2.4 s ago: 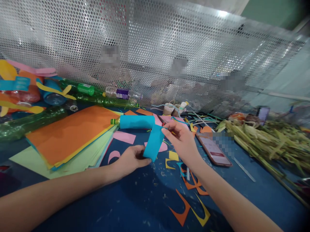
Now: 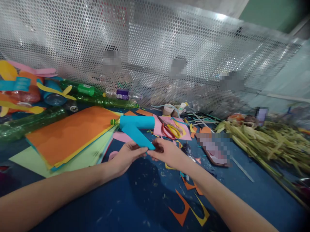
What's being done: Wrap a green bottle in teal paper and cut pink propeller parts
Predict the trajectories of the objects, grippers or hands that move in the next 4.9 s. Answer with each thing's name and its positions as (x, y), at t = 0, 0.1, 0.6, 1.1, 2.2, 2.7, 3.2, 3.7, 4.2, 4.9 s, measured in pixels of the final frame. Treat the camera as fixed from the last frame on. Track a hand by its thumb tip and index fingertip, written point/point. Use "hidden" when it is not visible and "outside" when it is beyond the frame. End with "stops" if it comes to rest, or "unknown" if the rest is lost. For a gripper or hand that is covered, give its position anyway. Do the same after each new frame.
teal paper strip: (138, 137) (138, 137) (137, 140) (139, 138) (141, 142) (150, 134) (149, 134) (143, 161) (144, 166) (144, 165)
left hand: (149, 149)/(149, 147) (149, 149)/(149, 147) (152, 156)/(153, 153) (150, 154)/(151, 149) (147, 146)/(147, 142) (138, 137)/(140, 136) (141, 137)/(146, 134) (145, 142)/(146, 133) (151, 157)/(154, 144) (151, 158)/(153, 143)
right hand: (148, 153)/(151, 151) (150, 151)/(153, 152) (150, 151)/(150, 155) (154, 145)/(153, 152) (153, 144)/(153, 143) (163, 134)/(163, 132) (161, 135)/(160, 137) (157, 143)/(156, 148) (169, 134)/(169, 133) (172, 125)/(171, 132)

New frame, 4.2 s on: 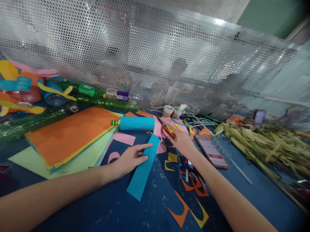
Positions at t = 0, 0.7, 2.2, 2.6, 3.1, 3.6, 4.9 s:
teal paper strip: (144, 166) (144, 165) (136, 128) (138, 140) (138, 142) (138, 142) (134, 143)
red and yellow scissors: (167, 130) (168, 131) (170, 145) (169, 150) stops
left hand: (151, 158)/(154, 144) (151, 159)/(153, 144) (137, 130)/(140, 115) (140, 140)/(146, 123) (141, 141)/(147, 123) (141, 141)/(147, 123) (138, 142)/(144, 122)
right hand: (169, 135)/(169, 134) (172, 126)/(170, 133) (165, 144)/(167, 155) (161, 148)/(167, 159) (159, 147)/(166, 159) (159, 147)/(167, 159) (158, 151)/(169, 157)

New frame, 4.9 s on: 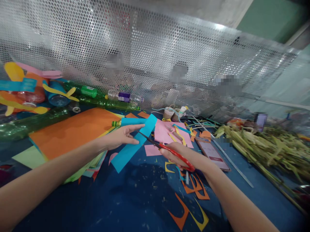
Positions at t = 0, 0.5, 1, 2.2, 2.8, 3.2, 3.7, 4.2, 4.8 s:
teal paper strip: (135, 144) (134, 146) (132, 176) (137, 180) (150, 150) (149, 156) stops
red and yellow scissors: (169, 151) (170, 145) (177, 130) (171, 132) stops
left hand: (139, 143)/(145, 123) (140, 144)/(146, 126) (146, 175)/(160, 153) (152, 162)/(152, 158) (151, 155)/(152, 152) (149, 150)/(149, 153) (147, 147)/(149, 147) (148, 152)/(152, 146) (149, 157)/(154, 145)
right hand: (159, 152)/(170, 159) (164, 150)/(170, 153) (177, 132)/(179, 126) (169, 132)/(166, 129) (154, 143)/(157, 139) (155, 148)/(145, 145) (156, 149)/(144, 150) (156, 148)/(145, 150) (152, 147)/(153, 148)

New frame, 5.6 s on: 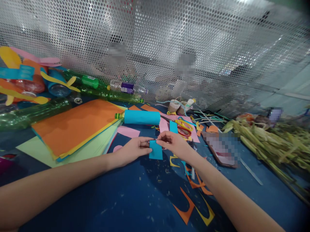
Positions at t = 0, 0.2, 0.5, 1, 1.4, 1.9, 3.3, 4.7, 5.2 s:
teal paper strip: (155, 150) (156, 150) (155, 152) (154, 153) (154, 153) (153, 155) (155, 146) (156, 142) (155, 140)
red and yellow scissors: (180, 126) (180, 126) (180, 126) (180, 126) (180, 126) (180, 126) (180, 126) (180, 124) (189, 116)
left hand: (154, 151)/(159, 140) (155, 151)/(159, 140) (154, 143)/(155, 147) (153, 141)/(152, 149) (155, 143)/(153, 149) (153, 144)/(155, 150) (154, 145)/(154, 148) (153, 142)/(154, 144) (152, 141)/(153, 139)
right hand: (156, 142)/(158, 142) (156, 142)/(159, 142) (156, 142)/(157, 142) (155, 142)/(157, 143) (155, 142)/(157, 144) (155, 144)/(155, 146) (160, 136)/(160, 138) (185, 131)/(183, 126) (196, 123)/(194, 120)

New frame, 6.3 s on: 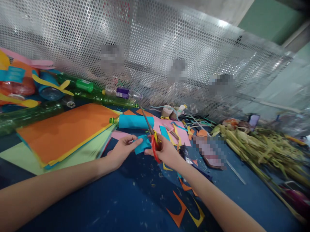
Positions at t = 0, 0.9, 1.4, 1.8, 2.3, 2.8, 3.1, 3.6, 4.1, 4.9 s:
teal paper strip: (143, 144) (148, 146) (142, 138) (134, 130) (136, 136) (137, 138) (137, 139) (136, 139) (135, 138) (138, 172)
red and yellow scissors: (154, 139) (163, 139) (170, 135) (173, 149) (171, 153) (167, 154) (167, 154) (166, 154) (164, 153) (179, 129)
left hand: (143, 139)/(139, 144) (147, 154)/(152, 141) (144, 143)/(148, 128) (135, 134)/(142, 119) (137, 140)/(145, 123) (138, 144)/(147, 128) (138, 144)/(147, 127) (137, 143)/(146, 125) (135, 144)/(145, 123) (142, 173)/(158, 154)
right hand: (146, 151)/(150, 138) (156, 135)/(158, 140) (165, 131)/(156, 137) (167, 145)/(168, 159) (163, 150)/(167, 162) (160, 152)/(165, 164) (158, 151)/(166, 163) (157, 151)/(165, 163) (155, 151)/(167, 160) (179, 132)/(180, 126)

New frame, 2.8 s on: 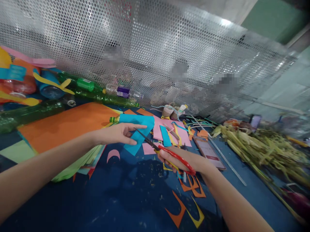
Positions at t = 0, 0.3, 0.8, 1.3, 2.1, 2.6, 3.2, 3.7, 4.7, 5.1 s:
teal paper strip: (137, 138) (137, 138) (136, 138) (134, 137) (137, 171) (137, 176) (142, 176) (140, 168) (144, 163) (144, 164)
red and yellow scissors: (167, 154) (167, 154) (166, 154) (164, 153) (179, 129) (171, 130) stops
small teal paper rectangle: hidden hidden hidden hidden (152, 158) (153, 165) (163, 150) stops
left hand: (138, 144)/(147, 127) (138, 143)/(147, 126) (137, 143)/(146, 125) (135, 143)/(145, 123) (141, 173)/(157, 154) (137, 175)/(160, 161) (142, 178)/(158, 155) (145, 166)/(146, 164) (139, 170)/(143, 171) (139, 169)/(142, 172)
right hand: (160, 152)/(164, 164) (158, 151)/(166, 163) (157, 151)/(165, 163) (155, 150)/(167, 160) (179, 132)/(180, 126) (167, 138)/(162, 134) (167, 147)/(164, 143) (149, 173)/(146, 168) (147, 170)/(147, 171) (150, 169)/(146, 171)

